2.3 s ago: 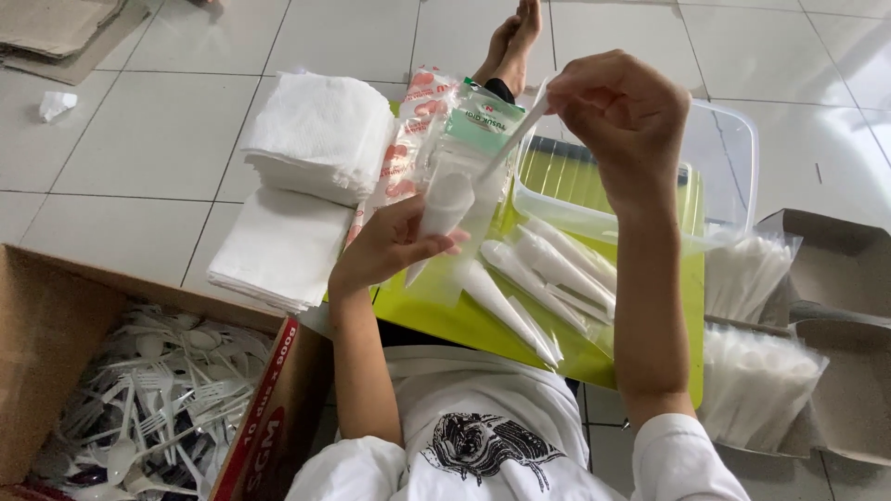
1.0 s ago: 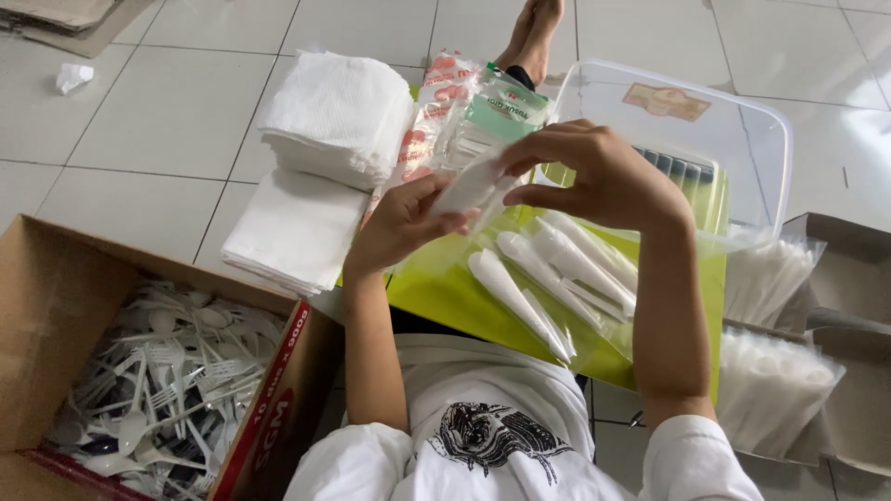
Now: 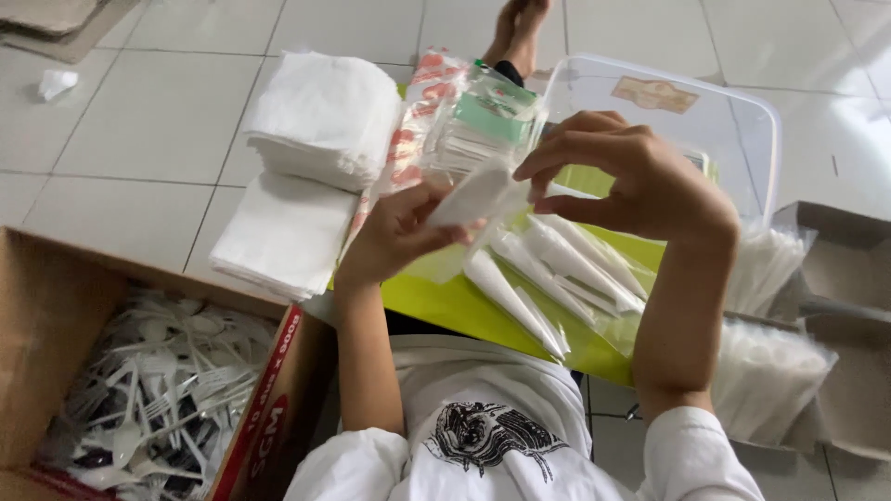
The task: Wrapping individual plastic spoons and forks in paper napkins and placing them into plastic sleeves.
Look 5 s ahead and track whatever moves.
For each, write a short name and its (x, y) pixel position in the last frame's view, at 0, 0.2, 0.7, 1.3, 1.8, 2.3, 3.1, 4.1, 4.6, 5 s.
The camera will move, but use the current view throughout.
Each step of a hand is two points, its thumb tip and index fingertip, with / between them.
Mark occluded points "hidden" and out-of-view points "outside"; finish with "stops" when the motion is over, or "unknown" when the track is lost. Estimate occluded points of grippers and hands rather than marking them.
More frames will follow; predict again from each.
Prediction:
clear sleeve with napkin-wrapped cutlery: (471, 203) (555, 237) (615, 261) (615, 261) hidden hidden hidden hidden hidden hidden
left hand: (465, 241)/(469, 211) (532, 282)/(543, 226) (578, 284)/(580, 254) (517, 231)/(516, 209) (451, 212)/(450, 203) (406, 173)/(390, 106) (223, 369)/(226, 373) (199, 345)/(207, 356) (247, 375)/(243, 357) (144, 399)/(149, 389)
right hand: (539, 215)/(526, 173) (627, 202)/(616, 140) (615, 203)/(587, 161) (540, 219)/(509, 157) (483, 215)/(451, 193) (384, 278)/(368, 271) (271, 300)/(265, 298) (247, 336)/(232, 333) (226, 336)/(226, 336) (227, 330)/(230, 331)

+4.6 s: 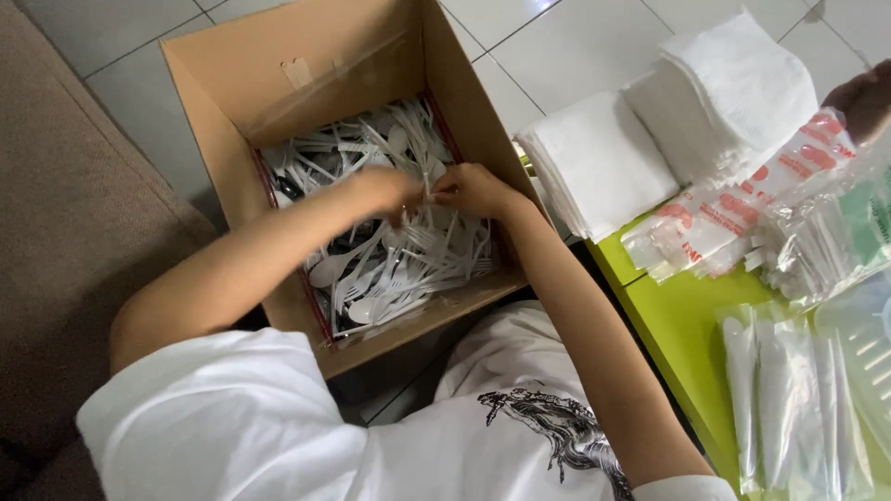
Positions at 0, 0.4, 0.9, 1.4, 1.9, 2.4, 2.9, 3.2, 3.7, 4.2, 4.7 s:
white plastic spoon: hidden hidden hidden hidden hidden hidden hidden (425, 115) (458, 146) (470, 141) (455, 160)
white plastic fork: hidden hidden hidden hidden hidden hidden hidden hidden (434, 194) (458, 178) (453, 156)
left hand: (399, 235)/(402, 217) (300, 174)/(305, 167) (347, 181)/(350, 175) (376, 175)/(387, 152) (408, 152)/(404, 150) (420, 139)/(417, 140) (419, 138)/(410, 118) (402, 147)/(403, 142) (417, 204)/(423, 194) (461, 189)/(458, 160) (457, 141)/(440, 130)
right hand: (435, 200)/(429, 198) (440, 197)/(436, 199) (443, 198)/(440, 199) (444, 196)/(443, 200) (447, 204)/(446, 205) (443, 202)/(439, 202) (445, 196)/(439, 198) (443, 196)/(439, 193) (443, 145)/(457, 131) (457, 143)/(450, 115) (457, 127)/(428, 135)

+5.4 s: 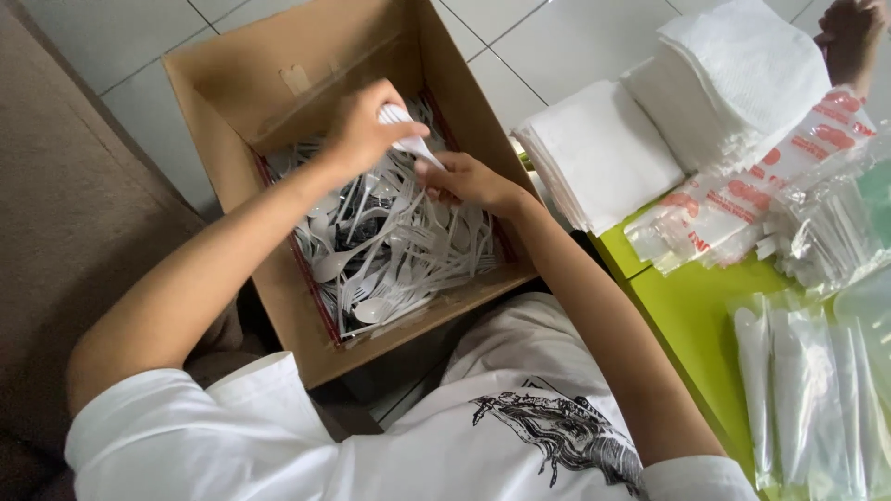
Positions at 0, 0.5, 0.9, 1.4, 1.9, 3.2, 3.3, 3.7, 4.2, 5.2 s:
bunch of sleeved cutlery sets: (807, 390) (807, 390) (807, 390) (807, 390) (807, 390) (786, 467) (794, 475) (773, 458) (703, 435) (760, 468)
white plastic spoon: (414, 142) (410, 135) (453, 132) hidden hidden (747, 359) stops
white plastic fork: (409, 138) (407, 132) (451, 130) hidden hidden (748, 360) stops
left hand: (421, 130)/(401, 119) (421, 109)/(403, 111) (457, 68)/(458, 98) (662, 328)/(680, 329) (681, 388)/(694, 396) (673, 368)/(756, 358) (669, 412)/(788, 436) (687, 415)/(812, 455) (686, 458)/(680, 454) outside/(742, 448)
right hand: (418, 168)/(427, 190) (428, 158)/(415, 161) (466, 162)/(448, 164) (665, 337)/(652, 314) (695, 415)/(705, 395) outside/(878, 480) outside (790, 466)/(810, 438) (699, 450)/(745, 423) outside

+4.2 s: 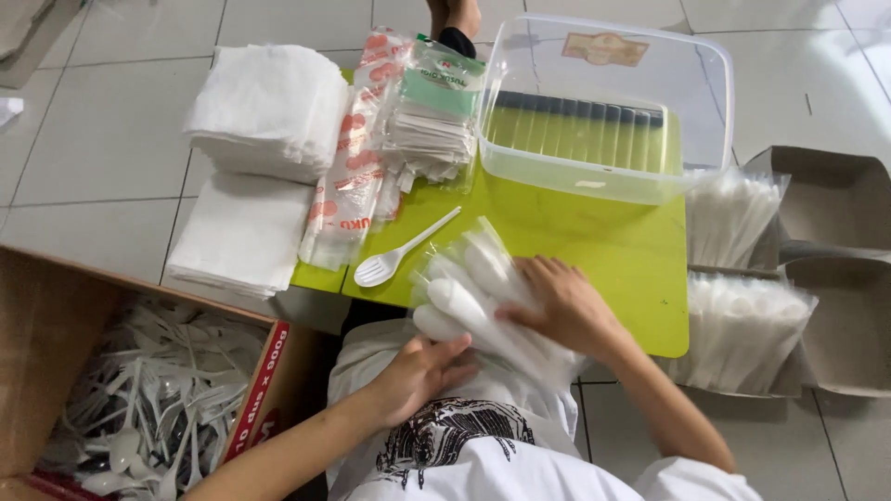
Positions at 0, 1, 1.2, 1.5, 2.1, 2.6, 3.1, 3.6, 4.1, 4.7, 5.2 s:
bunch of sleeved cutlery sets: (490, 303) (505, 296) (605, 270) (796, 299) (755, 349) (721, 344) (715, 346) (716, 350) (714, 346) (716, 337) (713, 335)
left hand: (460, 343)/(475, 337) (510, 341)/(504, 289) (605, 316)/(606, 282) (771, 341)/(761, 319) (745, 369)/(736, 344) (678, 352)/(682, 291) (637, 377)/(630, 349) (651, 367)/(644, 368) (706, 325)/(743, 315) (709, 336)/(745, 327) (702, 329)/(703, 290)
right hand: (498, 316)/(520, 262) (535, 345)/(534, 298) (625, 313)/(660, 282) (781, 361)/(851, 308) (750, 386)/(766, 374) (739, 381)/(773, 367) (744, 396)/(748, 394) (741, 406)/(753, 403) (684, 400)/(691, 400) (680, 403)/(684, 403) (677, 402)/(677, 402)

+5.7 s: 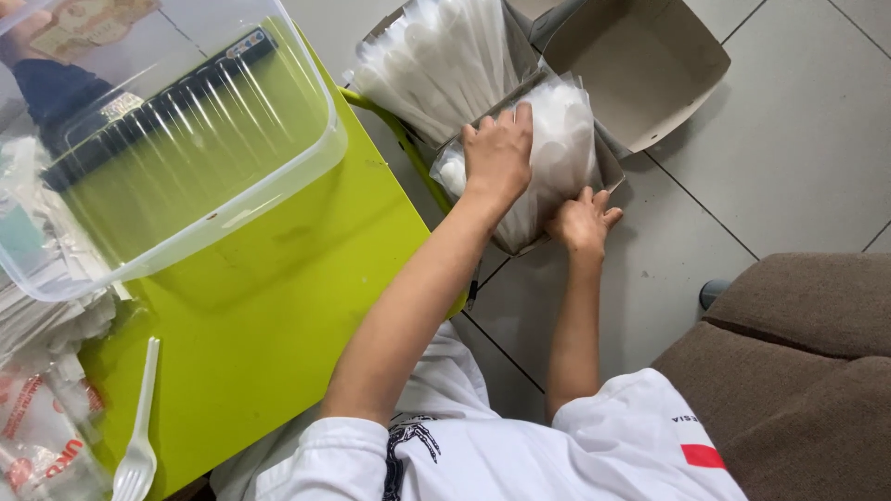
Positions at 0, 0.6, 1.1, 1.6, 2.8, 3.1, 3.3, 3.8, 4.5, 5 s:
bunch of sleeved cutlery sets: (553, 146) (561, 125) (525, 171) stops
white plastic spoon: (142, 431) (142, 431) (142, 431) (142, 431) (142, 431) (142, 431) hidden hidden hidden (131, 451)
white plastic fork: (142, 434) (142, 434) (142, 434) (142, 434) (142, 434) (142, 434) hidden hidden hidden (129, 452)
left hand: (515, 147)/(520, 110) (549, 137)/(530, 93) (391, 237)/(408, 215) outside outside outside outside outside outside outside
right hand: (563, 224)/(566, 220) (562, 192)/(573, 184) (417, 242)/(404, 225) outside outside outside outside outside outside (118, 449)/(95, 452)

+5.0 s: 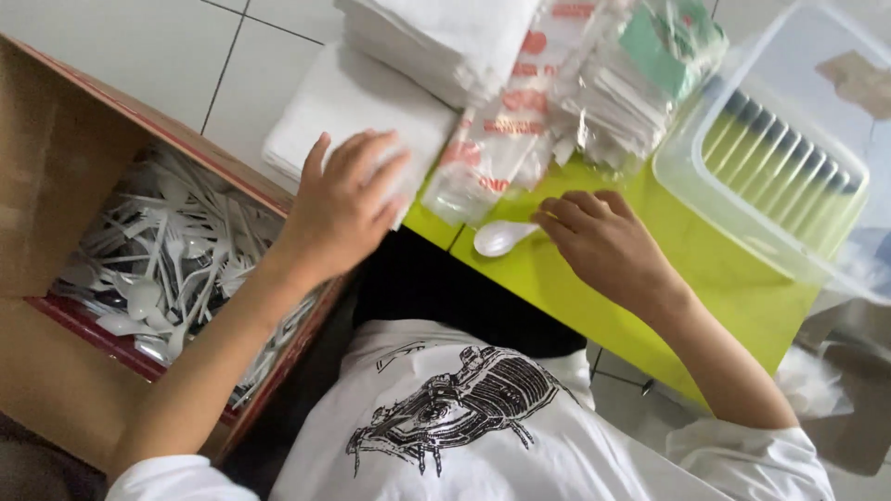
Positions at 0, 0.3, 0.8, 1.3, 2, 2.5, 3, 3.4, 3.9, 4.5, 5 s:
white plastic spoon: (522, 232) (535, 226) (570, 230) (555, 233) (721, 238) (641, 211) (631, 219) (659, 214) (647, 209) (624, 243) (624, 280)
white plastic fork: (522, 232) (535, 226) (570, 230) (555, 233) (721, 238) (641, 211) (631, 219) (659, 214) (647, 209) (624, 243) (624, 280)
white paper napkin: hidden hidden (391, 134) (401, 146) (623, 256) (625, 254) (628, 254) (612, 262) (638, 253) (663, 241) (656, 261)
left hand: (398, 194)/(412, 153) (401, 195)/(385, 146) (400, 178)/(385, 147) (403, 165)/(400, 166) (603, 284)/(606, 270) (606, 305)/(629, 278) (616, 316)/(621, 287) (609, 320)/(604, 277) (620, 298)/(615, 257) (628, 257)/(649, 227) (631, 296)/(652, 291)
right hand: (553, 236)/(545, 220) (571, 222)/(566, 215) (600, 230)/(600, 225) (587, 234)/(583, 229) (766, 257)/(778, 239) (714, 255)/(708, 235) (697, 246)/(692, 232) (714, 245)/(710, 235) (715, 250)/(711, 233) (684, 264)/(680, 253) (690, 301)/(684, 292)

